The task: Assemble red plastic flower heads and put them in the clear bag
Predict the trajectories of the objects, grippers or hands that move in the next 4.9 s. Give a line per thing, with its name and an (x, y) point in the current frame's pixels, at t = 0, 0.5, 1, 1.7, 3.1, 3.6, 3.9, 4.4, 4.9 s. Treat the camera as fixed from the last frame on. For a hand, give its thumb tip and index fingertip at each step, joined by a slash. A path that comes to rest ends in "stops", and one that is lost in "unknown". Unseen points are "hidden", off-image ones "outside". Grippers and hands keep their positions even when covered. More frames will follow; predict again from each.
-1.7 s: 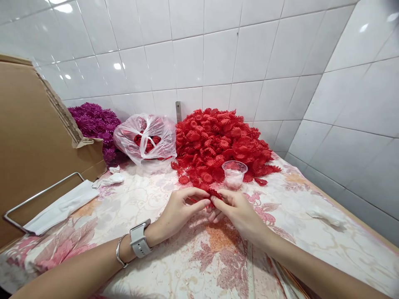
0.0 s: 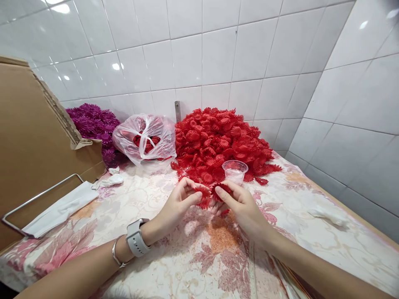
stack of red plastic flower petals: (218, 192) (216, 198) (217, 194) (212, 199) (217, 193) (214, 195) (219, 202) (217, 196) (228, 192)
left hand: (203, 191)/(197, 191) (208, 196)/(211, 208) (211, 203)/(212, 212) (209, 207)/(208, 209) (196, 185)/(197, 173) (210, 202)/(213, 200) (214, 210)/(211, 209) (205, 193)/(201, 195) (197, 191)/(196, 188)
right hand: (212, 187)/(211, 194) (213, 197)/(209, 202) (212, 188)/(214, 201) (211, 197)/(219, 208) (211, 191)/(212, 201) (209, 194)/(210, 206) (205, 200)/(214, 214) (215, 185)/(214, 203) (220, 179)/(223, 196)

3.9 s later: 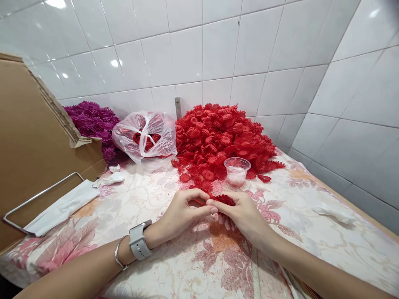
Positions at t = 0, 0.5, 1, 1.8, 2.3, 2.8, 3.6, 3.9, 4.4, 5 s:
stack of red plastic flower petals: (221, 200) (220, 194) (230, 190) (217, 192) (214, 198) (221, 200) (218, 195) (218, 198) (216, 198) (219, 196)
left hand: (216, 209)/(213, 207) (207, 192)/(203, 193) (198, 189)/(198, 186) (210, 198)/(213, 195) (209, 202)/(213, 199) (217, 210)/(215, 204) (204, 190)/(199, 189) (206, 190)/(202, 200) (210, 195)/(209, 194) (214, 199)/(215, 214)
right hand: (207, 198)/(216, 213) (217, 183)/(216, 202) (223, 177)/(226, 194) (211, 194)/(213, 207) (209, 196)/(211, 206) (208, 195)/(218, 213) (216, 185)/(214, 199) (215, 189)/(212, 205) (217, 192)/(222, 206) (211, 192)/(213, 205)

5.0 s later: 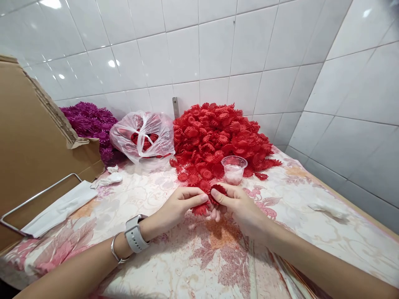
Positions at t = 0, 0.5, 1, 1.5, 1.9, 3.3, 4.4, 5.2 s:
stack of red plastic flower petals: (216, 194) (218, 186) (214, 190) (210, 194) (215, 192) (211, 194) (207, 197) (212, 195)
left hand: (210, 197)/(212, 211) (194, 180)/(195, 170) (208, 199)/(211, 194) (205, 193)/(205, 196) (201, 189)/(203, 191) (209, 197)/(208, 197) (206, 198)/(204, 200) (201, 190)/(197, 191)
right hand: (208, 190)/(210, 203) (214, 181)/(214, 190) (206, 191)/(208, 200) (204, 192)/(207, 198) (210, 188)/(208, 193) (205, 196)/(209, 205) (204, 198)/(204, 209) (209, 190)/(209, 199)

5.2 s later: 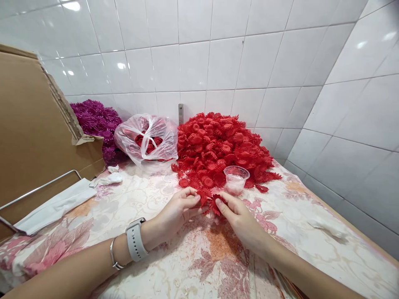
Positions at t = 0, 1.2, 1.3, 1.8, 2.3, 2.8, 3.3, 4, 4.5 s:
stack of red plastic flower petals: (216, 203) (221, 205) (224, 202) (220, 198) (216, 202) (215, 203) (220, 199) (218, 200) (215, 199)
left hand: (205, 197)/(201, 198) (214, 209)/(214, 218) (212, 206)/(212, 214) (201, 192)/(206, 189) (215, 212)/(214, 209) (210, 199)/(206, 202) (206, 200)/(201, 199) (198, 196)/(205, 195) (213, 207)/(213, 205)
right hand: (212, 198)/(211, 207) (211, 203)/(211, 209) (215, 198)/(215, 205) (215, 194)/(210, 197) (208, 201)/(216, 212) (212, 197)/(210, 204) (217, 193)/(218, 205) (213, 198)/(212, 202) (210, 201)/(214, 210)

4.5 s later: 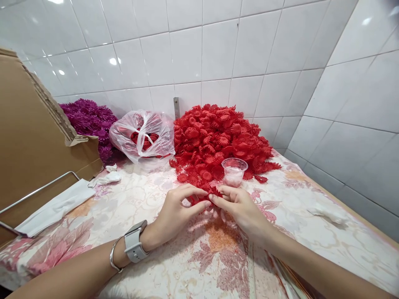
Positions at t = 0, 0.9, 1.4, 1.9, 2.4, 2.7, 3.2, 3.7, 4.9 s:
stack of red plastic flower petals: (212, 193) (213, 197) (215, 200) (215, 196) (228, 185) (217, 189) (215, 200) (215, 194) (222, 189)
left hand: (210, 201)/(210, 199) (208, 200)/(209, 199) (212, 206)/(212, 203) (204, 193)/(202, 191) (194, 185)/(195, 185) (195, 188)/(201, 183) (209, 203)/(210, 203) (200, 189)/(199, 195) (190, 184)/(194, 189)
right hand: (207, 195)/(212, 204) (208, 195)/(208, 200) (205, 198)/(218, 207) (208, 191)/(208, 196) (220, 182)/(220, 191) (211, 187)/(209, 193) (206, 195)/(215, 206) (211, 189)/(212, 194) (215, 187)/(216, 193)

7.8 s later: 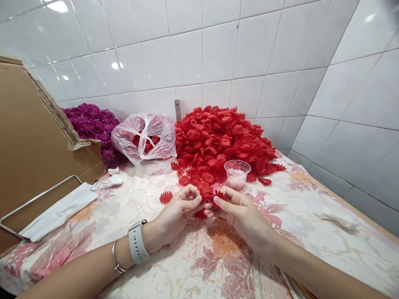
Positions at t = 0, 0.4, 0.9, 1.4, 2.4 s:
left hand: (204, 199)/(199, 200) (206, 194)/(208, 197) (216, 210)/(217, 216) (203, 209)/(213, 218) (213, 201)/(210, 216)
right hand: (213, 197)/(212, 199) (213, 201)/(218, 206) (213, 197)/(217, 212) (215, 196)/(232, 213) (226, 200)/(210, 185)

